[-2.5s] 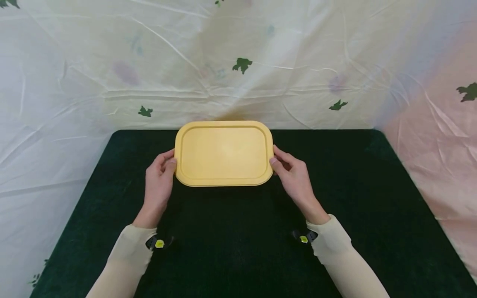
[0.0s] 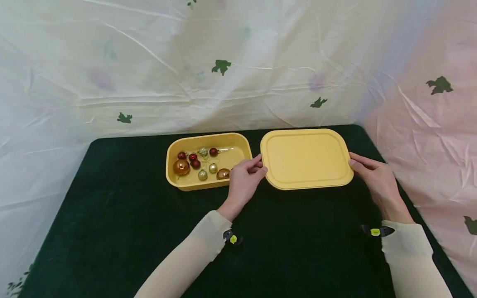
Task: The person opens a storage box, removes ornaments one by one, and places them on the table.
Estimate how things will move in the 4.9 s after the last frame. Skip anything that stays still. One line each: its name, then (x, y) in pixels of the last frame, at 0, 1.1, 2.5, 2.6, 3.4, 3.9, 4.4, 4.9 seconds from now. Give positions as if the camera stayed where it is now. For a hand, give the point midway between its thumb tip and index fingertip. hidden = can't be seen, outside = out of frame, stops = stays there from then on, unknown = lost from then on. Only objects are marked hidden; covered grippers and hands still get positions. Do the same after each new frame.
left hand: (265, 160) (274, 163) (274, 167) (277, 168) (291, 178) (265, 173) (233, 169) (197, 164)
right hand: (350, 157) (351, 162) (345, 165) (347, 165) (347, 167) (325, 171) (299, 173) (272, 168)

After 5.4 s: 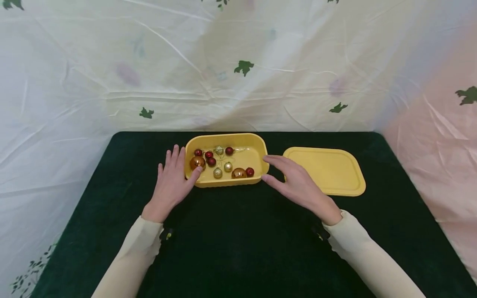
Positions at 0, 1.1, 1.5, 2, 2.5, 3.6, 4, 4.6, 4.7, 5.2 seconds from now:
large copper ball ornament: (238, 175) (238, 175) (238, 175) (239, 171) (239, 167) (265, 174) (273, 182) (269, 197) stops
right hand: (262, 167) (235, 165) (233, 169) (233, 173) (236, 163) (267, 171) (275, 180) (268, 194) stops

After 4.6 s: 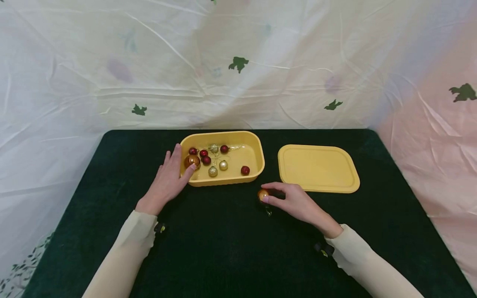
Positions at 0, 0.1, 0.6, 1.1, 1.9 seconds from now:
right hand: (263, 192) (263, 192) (262, 192) (265, 186) (250, 162)

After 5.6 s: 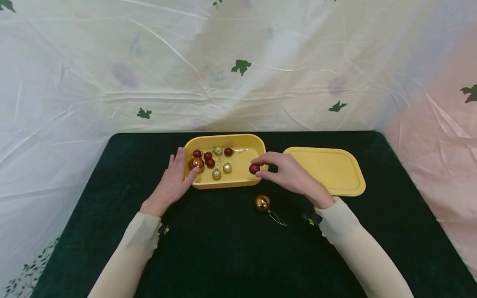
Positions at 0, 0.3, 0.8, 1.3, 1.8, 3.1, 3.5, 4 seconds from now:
small red ball ornament: (254, 169) (265, 176) (277, 190) (279, 197) (279, 200) stops
right hand: (254, 169) (265, 176) (277, 189) (278, 198) (277, 200) (254, 167) (235, 160) (228, 161)

